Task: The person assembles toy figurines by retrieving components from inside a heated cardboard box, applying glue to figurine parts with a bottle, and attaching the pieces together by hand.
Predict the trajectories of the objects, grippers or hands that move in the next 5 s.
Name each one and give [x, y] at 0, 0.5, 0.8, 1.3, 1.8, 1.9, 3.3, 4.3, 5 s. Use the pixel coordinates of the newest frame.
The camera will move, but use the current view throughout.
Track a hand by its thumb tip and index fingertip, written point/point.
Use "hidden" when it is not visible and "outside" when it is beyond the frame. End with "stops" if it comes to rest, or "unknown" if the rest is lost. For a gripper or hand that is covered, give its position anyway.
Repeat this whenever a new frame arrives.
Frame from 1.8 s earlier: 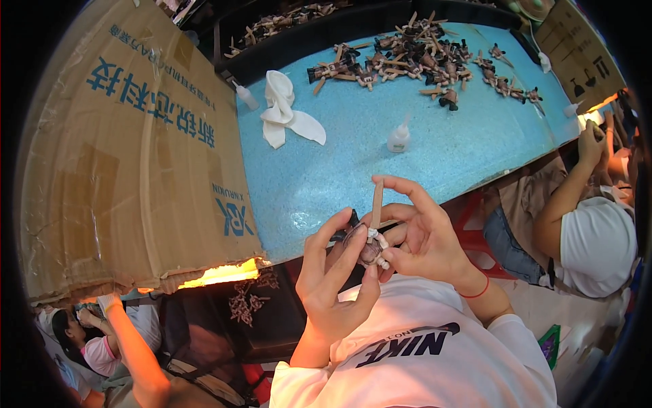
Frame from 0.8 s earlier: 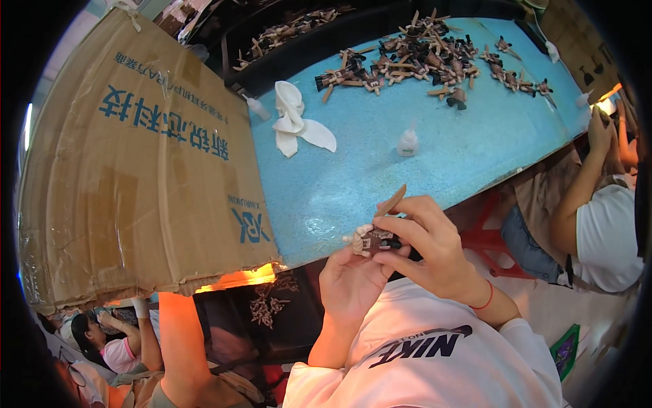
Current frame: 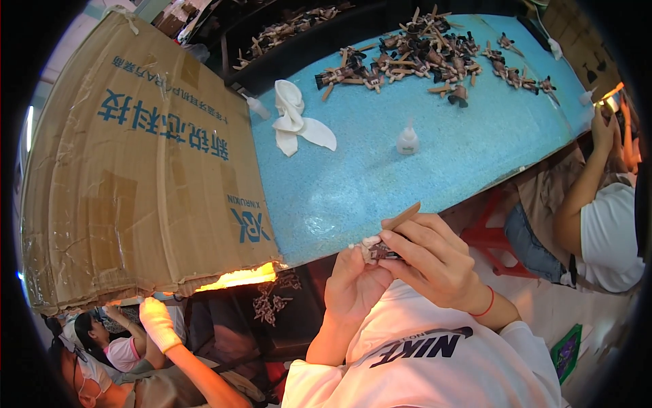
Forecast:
toy figurine with sword and black boots: [379, 250] [383, 254] [387, 258] [389, 258] [398, 256] [393, 254] [404, 246] [386, 255] [378, 249]
left hand: [337, 251]/[371, 238] [399, 271]/[377, 230] [402, 271]/[381, 233] [399, 265]/[382, 230] [401, 262]/[388, 228] [395, 262]/[386, 227] [411, 254]/[393, 224] [393, 262]/[377, 235] [385, 259]/[367, 231]
right hand: [389, 264]/[391, 235] [400, 272]/[392, 208] [402, 273]/[386, 221] [407, 268]/[387, 225] [413, 267]/[402, 219] [411, 265]/[401, 217] [415, 259]/[414, 214] [395, 266]/[395, 225] [387, 265]/[385, 220]

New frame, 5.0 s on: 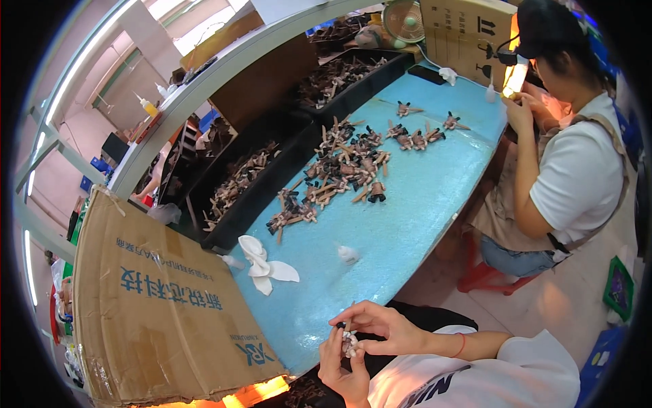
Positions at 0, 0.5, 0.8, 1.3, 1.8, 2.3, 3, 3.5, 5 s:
toy figurine with sword and black boots: [348, 342] [346, 342] [346, 341] [347, 342] [352, 339] [347, 339] [355, 338] [368, 331] [365, 335]
left hand: [359, 346]/[338, 332] [357, 347]/[334, 332] [354, 345]/[336, 330] [358, 347]/[336, 328] [362, 344]/[340, 326] [359, 346]/[336, 327] [365, 344]/[339, 325] [380, 332]/[357, 313] [347, 352]/[376, 317]
right hand: [357, 350]/[342, 320] [354, 350]/[337, 319] [355, 348]/[339, 316] [357, 351]/[338, 318] [359, 345]/[343, 314] [357, 345]/[339, 314] [361, 350]/[343, 316] [382, 335]/[364, 301] [381, 342]/[365, 319]

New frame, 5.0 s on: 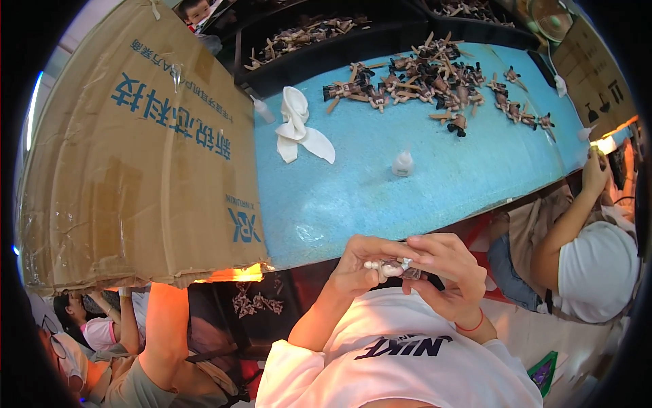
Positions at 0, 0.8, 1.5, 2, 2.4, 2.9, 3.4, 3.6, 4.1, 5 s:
toy figurine with sword and black boots: [397, 269] [402, 243] outside hidden hidden hidden hidden hidden hidden hidden
left hand: [371, 281]/[413, 253] [380, 256]/[419, 230] outside/[346, 7] [327, 168]/[335, 160] [320, 292]/[321, 291] [201, 241]/[198, 235] [192, 200]/[194, 204] [192, 196]/[200, 198] [186, 233]/[188, 234] [335, 204]/[338, 198]
right hand: [405, 284]/[416, 253] [439, 251]/[461, 216] [430, 236]/[431, 218] [442, 223]/[439, 213] [420, 217]/[414, 212] [395, 216]/[388, 211] [389, 213]/[380, 210] [390, 214]/[382, 211] [388, 219]/[381, 217] [458, 137]/[460, 118]

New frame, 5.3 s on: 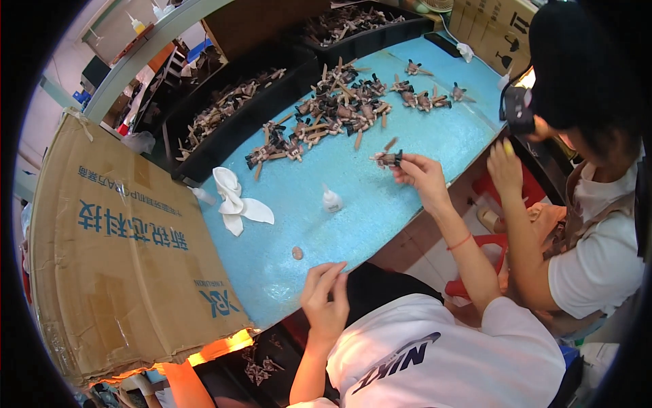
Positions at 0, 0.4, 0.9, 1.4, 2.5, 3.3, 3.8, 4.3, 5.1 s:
toy figurine with sword and black boots: [387, 159] [371, 250] [308, 288] [308, 287] [306, 300] [307, 298] [308, 303] stops
white plastic glue bottle: [331, 201] [331, 201] [333, 198] [387, 263] [382, 322] [384, 324] [390, 314] stops
left hand: [340, 277]/[340, 265] [366, 260]/[366, 243] [304, 296]/[303, 281] [318, 291]/[306, 285] [317, 300]/[298, 295] [319, 300]/[300, 295] [323, 303]/[302, 297] [327, 303]/[306, 298] [329, 307]/[308, 301]
right hand: [401, 167]/[395, 158] [389, 255]/[377, 249] [337, 209]/[339, 187] [388, 267]/[386, 251] [378, 329]/[387, 308] [378, 334]/[388, 312] [385, 325]/[392, 303] [378, 332]/[388, 308] [380, 328]/[388, 302]

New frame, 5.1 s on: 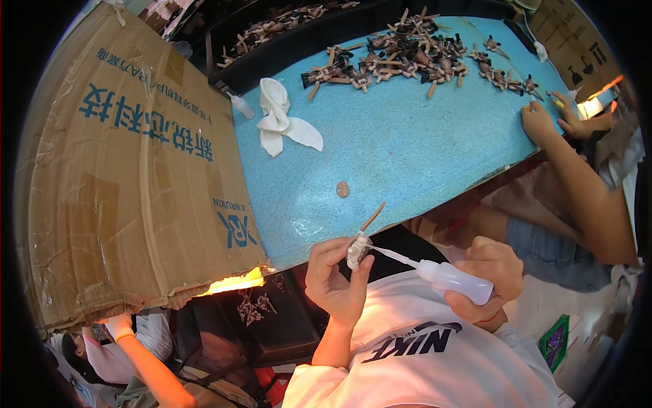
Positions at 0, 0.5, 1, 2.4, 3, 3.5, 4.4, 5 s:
toy figurine with sword and black boots: [359, 250] [360, 248] [361, 249] [323, 243] [297, 245] [315, 244] [351, 238] [359, 238]
white plastic glue bottle: [454, 282] [448, 292] [453, 290] [430, 163] [390, 134] stops
small round tan figurine part: [342, 189] [342, 189] [342, 189] [342, 189] [342, 189] [351, 206] [370, 243] [372, 241]
left hand: [371, 257]/[352, 245] [372, 257]/[354, 246] [372, 259]/[354, 248] [325, 254]/[318, 236] [301, 255]/[292, 236] [321, 252]/[312, 241] [345, 249]/[337, 236] [351, 248]/[345, 234]
right hand: [434, 293]/[456, 266] [430, 307]/[451, 278] [434, 306]/[454, 278] [429, 172]/[425, 153] [403, 153]/[407, 138] [353, 200]/[357, 192] [377, 241]/[375, 231] [381, 240]/[384, 232]

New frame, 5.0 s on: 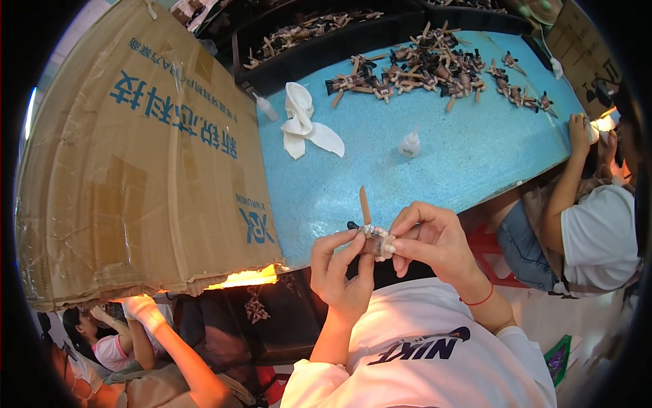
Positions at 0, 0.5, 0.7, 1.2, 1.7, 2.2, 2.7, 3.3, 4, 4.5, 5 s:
toy figurine with sword and black boots: [375, 242] [385, 247] [387, 256] [395, 260] [390, 250] [383, 239] [390, 243] [393, 258] [395, 268] [403, 270] [405, 263]
small round tan figurine part: [387, 246] [393, 254] [390, 261] [398, 265] [392, 254] [385, 245] hidden hidden hidden hidden hidden
left hand: [365, 251]/[362, 238] [367, 255]/[371, 233] [379, 269]/[379, 237] [394, 275]/[394, 241] [382, 264]/[384, 231] [380, 258]/[381, 224] [350, 250]/[386, 228] [350, 257]/[387, 235] [405, 281]/[394, 241] [403, 280]/[399, 243] [402, 277]/[399, 237]
right hand: [396, 245]/[399, 237] [404, 251]/[400, 231] [407, 263]/[399, 237] [412, 270]/[414, 243] [402, 257]/[402, 231] [395, 248]/[395, 225] [400, 258]/[407, 221] [399, 271]/[406, 245] [411, 281]/[410, 220] [419, 278]/[400, 231] [419, 272]/[401, 229]

